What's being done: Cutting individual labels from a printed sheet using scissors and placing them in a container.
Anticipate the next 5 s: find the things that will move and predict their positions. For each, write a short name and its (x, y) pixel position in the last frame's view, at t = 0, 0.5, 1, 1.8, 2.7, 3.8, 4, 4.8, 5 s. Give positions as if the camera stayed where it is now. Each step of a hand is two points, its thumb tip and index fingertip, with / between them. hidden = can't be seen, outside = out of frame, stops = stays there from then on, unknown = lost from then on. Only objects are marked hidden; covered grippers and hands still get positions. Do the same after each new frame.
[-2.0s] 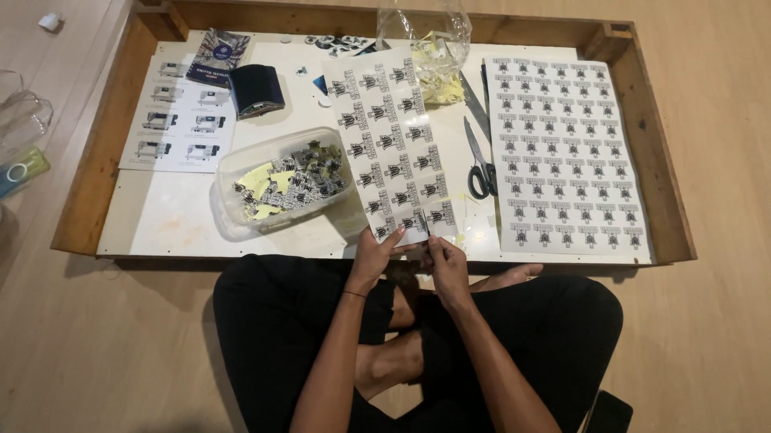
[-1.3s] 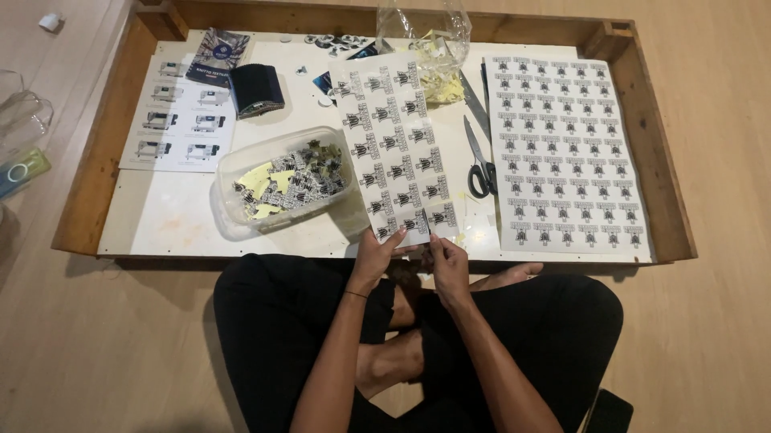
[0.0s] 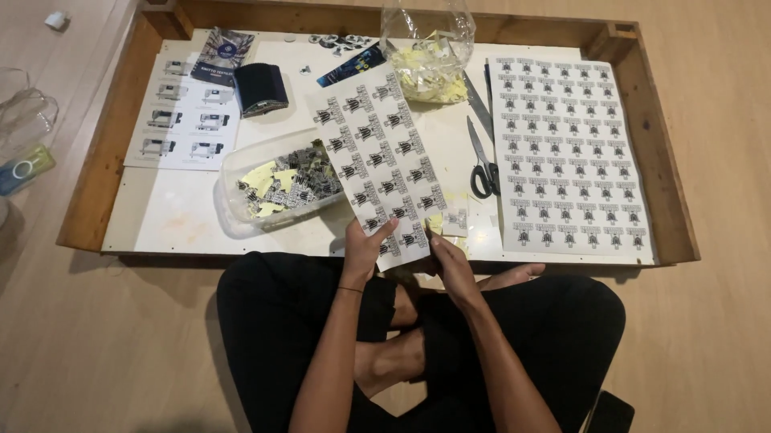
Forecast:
printed label sheet strip: (378, 166) (387, 165) (387, 166) (387, 168) (394, 172) (396, 173) (396, 173) (382, 188) (393, 191)
left hand: (397, 221)/(387, 207) (402, 223)/(394, 212) (405, 225)/(396, 222) (405, 225)/(398, 221) (412, 228)/(404, 225) (415, 227)/(409, 219) (416, 228)/(409, 219) (396, 220)/(388, 215) (404, 227)/(396, 216)

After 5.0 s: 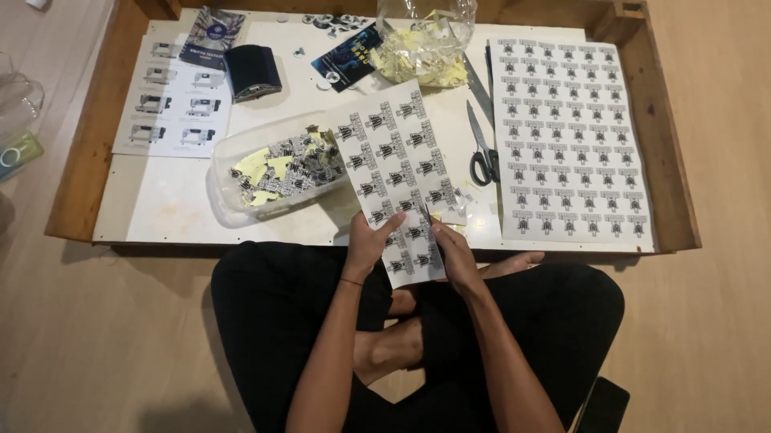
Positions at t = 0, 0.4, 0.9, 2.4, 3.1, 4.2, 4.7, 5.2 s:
printed label sheet strip: (393, 180) (394, 180) (395, 181) (404, 190) (393, 202) (407, 205) (407, 205) (415, 213)
left hand: (404, 217)/(396, 206) (407, 219)/(400, 213) (410, 219)/(401, 216) (418, 221)/(410, 211) (397, 213)/(388, 202) (410, 219)/(402, 209) (410, 216)/(403, 212) (420, 222)/(412, 211)
right hand: (437, 228)/(427, 217) (435, 226)/(425, 215) (435, 226)/(429, 216) (438, 217)/(433, 240) (437, 222)/(433, 247) (436, 221)/(430, 209) (440, 223)/(431, 213) (440, 220)/(430, 217)

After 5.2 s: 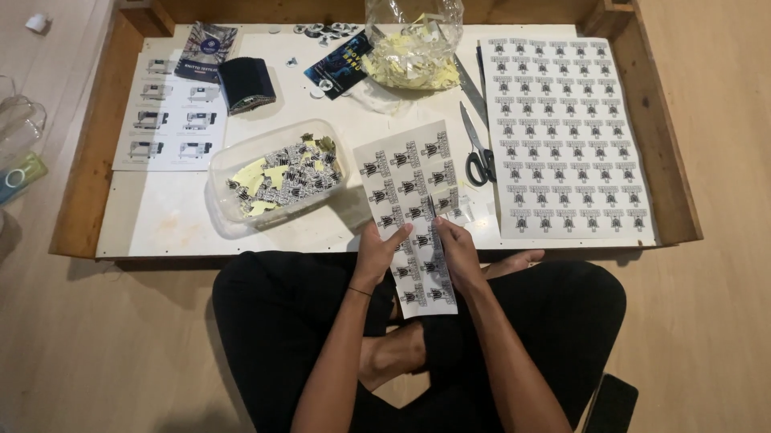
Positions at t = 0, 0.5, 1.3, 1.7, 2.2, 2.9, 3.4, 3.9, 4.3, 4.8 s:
printed label sheet strip: (411, 216) (410, 217) (400, 238) (406, 239) (405, 240) (408, 242) (411, 246) (410, 245) (414, 252) (415, 262)
small black thread snips: (432, 213) (433, 215) (426, 220) (428, 221) (425, 220) (426, 214) (428, 214) (429, 211) (453, 221) (475, 219)
cut square printed label: hidden hidden hidden hidden hidden hidden hidden hidden (443, 192) (456, 204)
left hand: (416, 226)/(408, 215) (413, 226)/(404, 214) (401, 216)/(390, 211) (407, 222)/(398, 216) (408, 223)/(398, 221) (410, 223)/(401, 220) (413, 225)/(404, 219) (415, 223)/(398, 214) (427, 229)/(394, 214) (398, 218)/(387, 212)
right hand: (436, 222)/(426, 220) (437, 223)/(425, 230) (433, 230)/(420, 228) (437, 231)/(425, 219) (431, 230)/(424, 217) (429, 224)/(427, 215) (427, 219)/(429, 214) (430, 221)/(426, 212) (429, 221)/(428, 222) (454, 214)/(453, 224)

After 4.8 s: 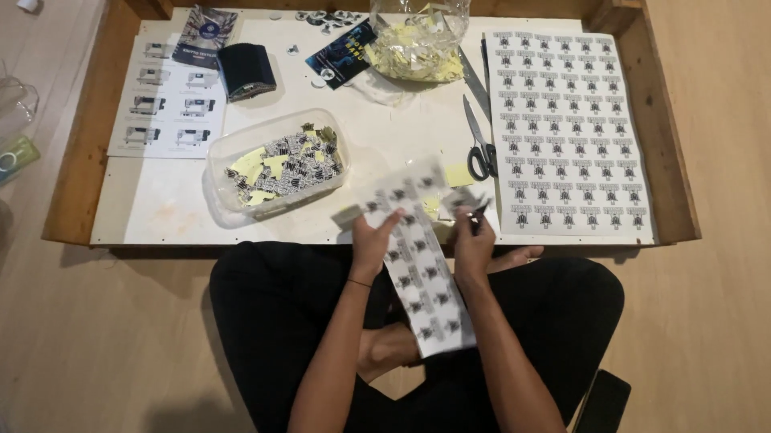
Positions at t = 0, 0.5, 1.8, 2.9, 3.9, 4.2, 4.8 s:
printed label sheet strip: (416, 259) (415, 258) (422, 272) (423, 277) (430, 281) stops
small black thread snips: (477, 216) (462, 213) (432, 214) (434, 211) (438, 206) stops
cut square printed label: (459, 201) (445, 213) hidden hidden hidden hidden hidden
left hand: (400, 214)/(389, 207) (403, 213)/(390, 203) (416, 223)/(403, 217) (429, 229)/(402, 214) (425, 230)/(412, 221) (421, 226)/(409, 217) (431, 231)/(403, 217)
right hand: (457, 211)/(455, 221) (471, 208)/(452, 208) (438, 225)/(432, 211) (436, 218)/(426, 213) (440, 215)/(430, 223) (439, 217)/(433, 216) (442, 213)/(439, 207)

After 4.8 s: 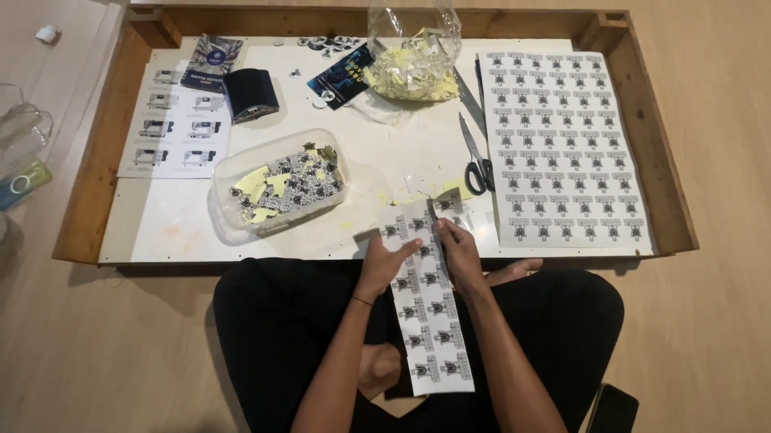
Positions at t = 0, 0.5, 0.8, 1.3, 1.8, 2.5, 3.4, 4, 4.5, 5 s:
printed label sheet strip: (425, 295) (431, 293) (414, 278) (460, 210) (560, 149) (551, 145) stops
small black thread snips: (434, 215) (439, 209) (433, 237) (499, 226) (577, 182) (454, 217) (450, 217) (451, 215) (429, 228) (432, 229)
cut square printed label: hidden hidden hidden hidden (436, 230) (419, 233) (412, 224) (418, 225) (403, 210) (402, 214)
left hand: (426, 242)/(399, 229) (428, 241)/(416, 236) (413, 213)/(369, 213) (391, 219)/(393, 213) (408, 230)/(414, 228) (423, 230)/(416, 220) (410, 230)/(396, 218) (413, 229)/(404, 221) (394, 218)/(390, 213) (401, 225)/(400, 218)
right hand: (437, 225)/(434, 219) (440, 218)/(436, 213) (430, 240)/(428, 249) (484, 218)/(484, 216) (575, 171)/(559, 183) (433, 231)/(437, 229) (428, 223)/(430, 225) (428, 218)/(431, 220) (434, 224)/(414, 231) (418, 227)/(416, 230)

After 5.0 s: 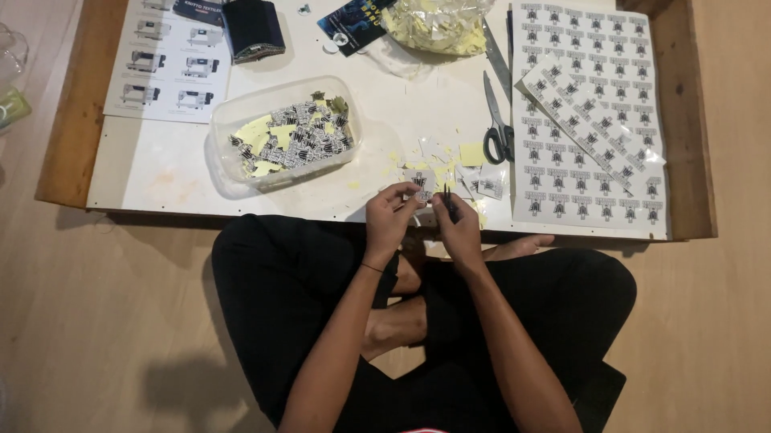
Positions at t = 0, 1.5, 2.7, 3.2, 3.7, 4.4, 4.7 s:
small black thread snips: (449, 203) (430, 200) (427, 196) (433, 194) (433, 188) (454, 188) (456, 192)
left hand: (417, 197)/(417, 189) (420, 191)/(412, 176) (419, 189)/(412, 175) (424, 194)/(417, 182) (428, 199)/(422, 185) (426, 205)/(429, 192) (415, 190)/(403, 172)
right hand: (434, 200)/(431, 202) (436, 202)/(417, 206) (433, 202)/(416, 214) (439, 199)/(422, 206) (441, 198)/(424, 205) (443, 192)/(436, 201) (442, 194)/(438, 194)

